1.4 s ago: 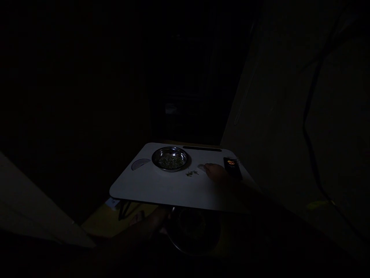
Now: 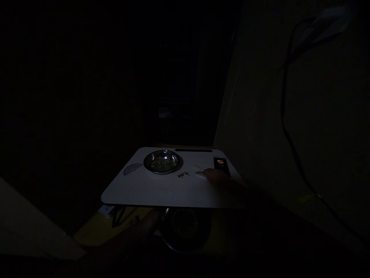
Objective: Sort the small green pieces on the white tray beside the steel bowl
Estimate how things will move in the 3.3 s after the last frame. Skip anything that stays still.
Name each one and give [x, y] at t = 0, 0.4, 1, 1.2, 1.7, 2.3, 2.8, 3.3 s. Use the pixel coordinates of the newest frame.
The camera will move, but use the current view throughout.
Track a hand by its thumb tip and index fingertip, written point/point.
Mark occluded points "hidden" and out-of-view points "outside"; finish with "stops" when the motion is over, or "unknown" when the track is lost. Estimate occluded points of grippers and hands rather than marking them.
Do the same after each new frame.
small knife: hidden [196, 174] [195, 176] [195, 176] [193, 176] [190, 176] [189, 177] [188, 179]

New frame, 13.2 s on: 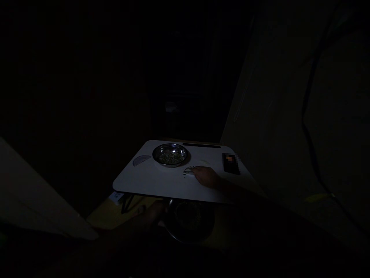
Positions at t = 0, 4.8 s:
right hand: [196, 175]/[191, 173] [203, 172]/[204, 172]

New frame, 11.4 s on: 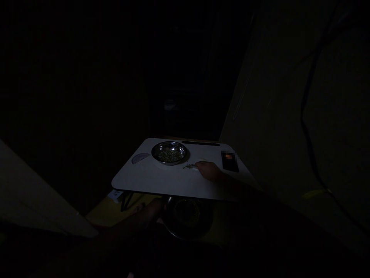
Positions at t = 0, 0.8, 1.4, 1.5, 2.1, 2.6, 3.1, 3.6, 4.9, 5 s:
small knife: [194, 166] [194, 166] [195, 166] [195, 167] [197, 168] [197, 169] [197, 169] [194, 171] [195, 175] [195, 175]
right hand: [200, 169]/[195, 167] [201, 169]/[195, 167] [201, 170]/[195, 167] [202, 170]/[196, 168] [204, 172]/[198, 169] [204, 173]/[198, 170] [204, 173]/[198, 170] [199, 175]/[194, 173] [202, 178]/[195, 176] [202, 178]/[196, 176]

